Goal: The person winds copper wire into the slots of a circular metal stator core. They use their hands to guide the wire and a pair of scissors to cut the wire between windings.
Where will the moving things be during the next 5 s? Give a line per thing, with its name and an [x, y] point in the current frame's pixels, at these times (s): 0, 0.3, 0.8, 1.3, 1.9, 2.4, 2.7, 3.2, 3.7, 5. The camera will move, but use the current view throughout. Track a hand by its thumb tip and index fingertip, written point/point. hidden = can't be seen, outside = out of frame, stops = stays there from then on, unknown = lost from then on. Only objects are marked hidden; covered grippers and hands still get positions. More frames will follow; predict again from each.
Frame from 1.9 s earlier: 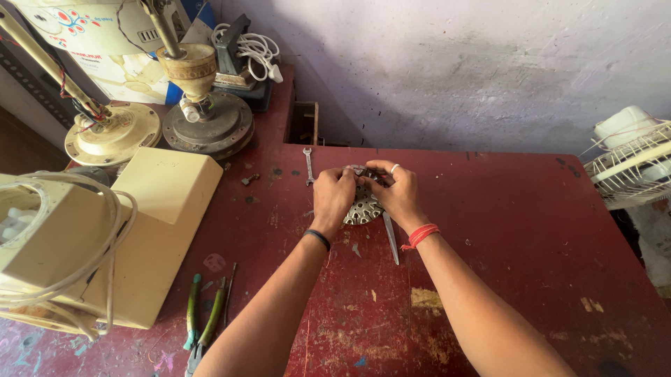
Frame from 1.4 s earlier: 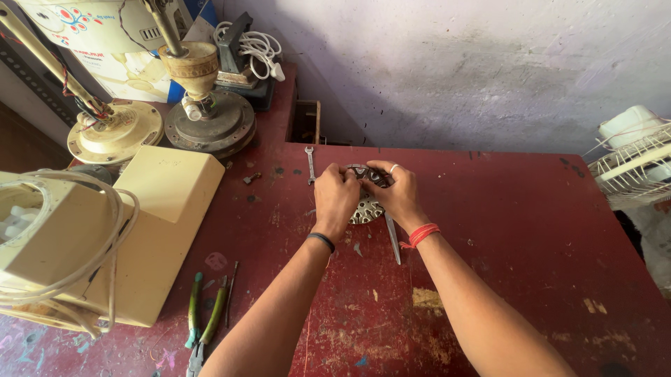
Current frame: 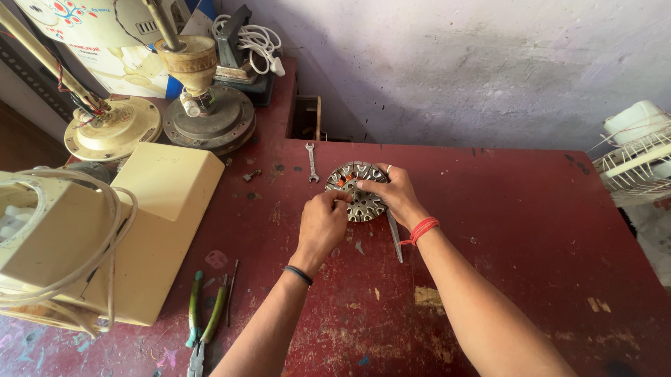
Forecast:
thin copper wire: [347, 204] [352, 202] [355, 209] [355, 217] [355, 218] [354, 231] [345, 254] [334, 297] [320, 310] [366, 230]
left hand: [338, 201]/[347, 199] [345, 200]/[355, 201] [346, 210]/[356, 211] [346, 220]/[355, 220] [345, 221]/[355, 219] [344, 240]/[352, 238] [333, 265]/[344, 265] [315, 312]/[327, 314] outside [361, 238]/[365, 233]

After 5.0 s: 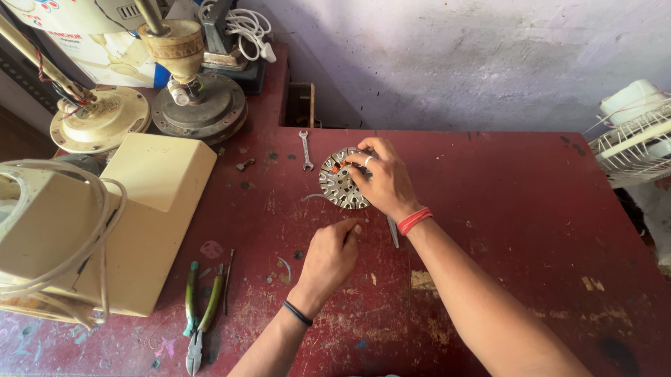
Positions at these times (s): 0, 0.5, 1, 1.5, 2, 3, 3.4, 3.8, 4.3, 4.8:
scissors with red and grey handles: [393, 228] [393, 228] [370, 192] [376, 195] [422, 97] [393, 138] [373, 152] [365, 160] [359, 164] [369, 155]
thin copper wire: [361, 218] [350, 229] [339, 240] [328, 251] stops
left hand: [356, 226]/[361, 221] [348, 212]/[334, 229] [337, 166]/[331, 148] [352, 168]/[345, 146] [360, 175]/[356, 148] [354, 167]/[350, 149] [344, 162]/[337, 138] [345, 164]/[339, 141] stops
right hand: [351, 171]/[350, 160] [363, 173]/[358, 158] [365, 219]/[375, 208] [381, 211]/[387, 210] [428, 106]/[428, 105] [383, 143]/[388, 139] [357, 155]/[364, 154] [355, 159]/[357, 159] [354, 162]/[356, 161] [359, 156]/[365, 157]

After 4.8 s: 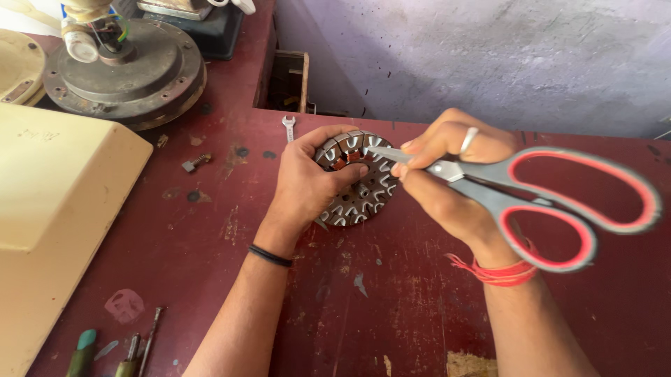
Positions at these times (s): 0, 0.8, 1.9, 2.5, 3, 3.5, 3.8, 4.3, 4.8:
circular metal stator core: [354, 179] [350, 178] [346, 182] [336, 182] [347, 182] stops
scissors with red and grey handles: [493, 183] [490, 166] [380, 132] stops
thin copper wire: [343, 330] [343, 330] [340, 308] [342, 296] [376, 265] [356, 262] [379, 255] [395, 256] [368, 255]
left hand: [365, 171]/[358, 136] [362, 170]/[354, 136] [346, 161]/[337, 145] [344, 159]/[346, 141] [352, 165]/[348, 144] [356, 168]/[348, 146] [357, 168]/[348, 149] stops
right hand: [403, 165]/[417, 168] [406, 161]/[414, 159] [390, 173]/[389, 161] [357, 201]/[350, 185] [397, 167]/[390, 158] [378, 160]/[371, 128] [384, 149]/[386, 142] [415, 148]/[412, 149] [380, 140]/[381, 138]

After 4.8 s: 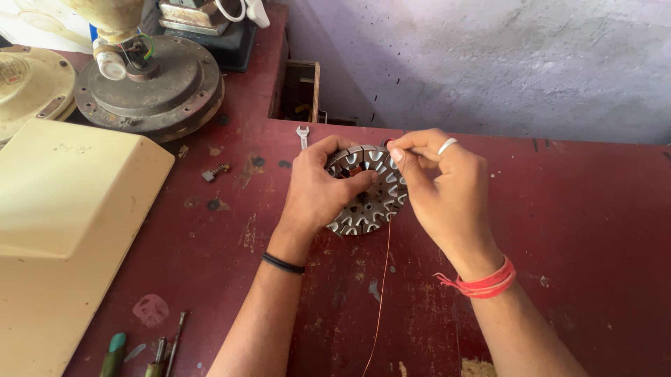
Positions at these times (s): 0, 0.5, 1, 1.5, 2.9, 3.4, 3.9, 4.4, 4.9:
thin copper wire: [386, 264] [364, 269] [357, 280] [354, 285] [359, 286] [356, 286] [351, 287] [346, 291] [351, 292]
left hand: [372, 177]/[361, 160] [369, 175]/[363, 139] [372, 190]/[351, 200] [360, 163]/[365, 186] [359, 154]/[354, 168] [351, 183]/[355, 186] [343, 201]/[355, 203] [340, 205]/[350, 208] [352, 214]/[362, 214]
right hand: [396, 150]/[397, 148] [377, 167]/[379, 140] [371, 182]/[367, 142] [370, 190]/[368, 145] [368, 196]/[365, 154] [371, 193]/[367, 164] [370, 190]/[369, 174] [371, 185]/[373, 178] [374, 180]/[375, 170]

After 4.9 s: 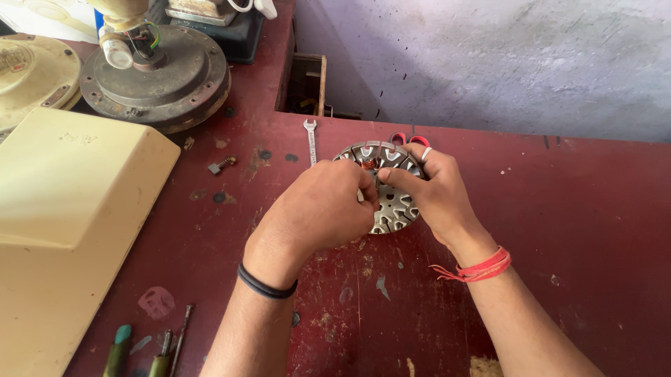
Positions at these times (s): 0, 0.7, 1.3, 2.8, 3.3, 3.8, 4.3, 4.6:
circular metal stator core: [382, 188] [380, 188] [376, 183] [399, 197] [403, 193] stops
thin copper wire: [359, 288] [350, 294] [360, 303] [398, 181] [391, 285] [378, 278] [373, 299] [372, 310]
left hand: [361, 210]/[371, 209] [370, 237]/[373, 241] [395, 259]/[399, 264] [398, 156]/[382, 156] [402, 167]/[391, 157] [411, 187]/[416, 202] [397, 156]/[390, 178] [395, 151]/[388, 177]
right hand: [383, 176]/[384, 165] [387, 174]/[389, 170] [385, 175]/[397, 152] [426, 161]/[415, 154] [425, 159]/[420, 149] [427, 159]/[423, 155] [427, 159]/[419, 151] [428, 153]/[424, 146]

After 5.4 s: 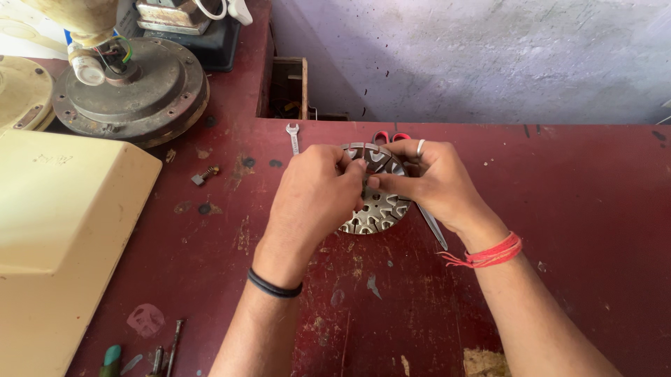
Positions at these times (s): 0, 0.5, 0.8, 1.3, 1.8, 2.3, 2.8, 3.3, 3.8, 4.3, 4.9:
thin copper wire: [350, 309] [347, 314] [344, 315] [351, 300] [358, 293] [363, 293] [362, 292] [362, 292] [350, 319] [355, 324] [353, 303]
left hand: [361, 160]/[356, 186] [343, 171]/[346, 190] [349, 165]/[345, 193] [358, 176]/[350, 199] [343, 204]/[356, 204] [359, 191]/[362, 196] [358, 199]/[356, 215] [366, 195]/[352, 220] [343, 188]/[344, 211] [334, 200]/[343, 199] [340, 220]/[355, 227]
right hand: [378, 182]/[372, 160] [364, 185]/[362, 162] [369, 186]/[366, 166] [369, 186]/[366, 165] [370, 194]/[367, 164] [368, 188]/[367, 163] [371, 188]/[371, 163] [368, 192]/[373, 162] [369, 180]/[370, 170] [368, 176]/[369, 170] [360, 187]/[367, 176]

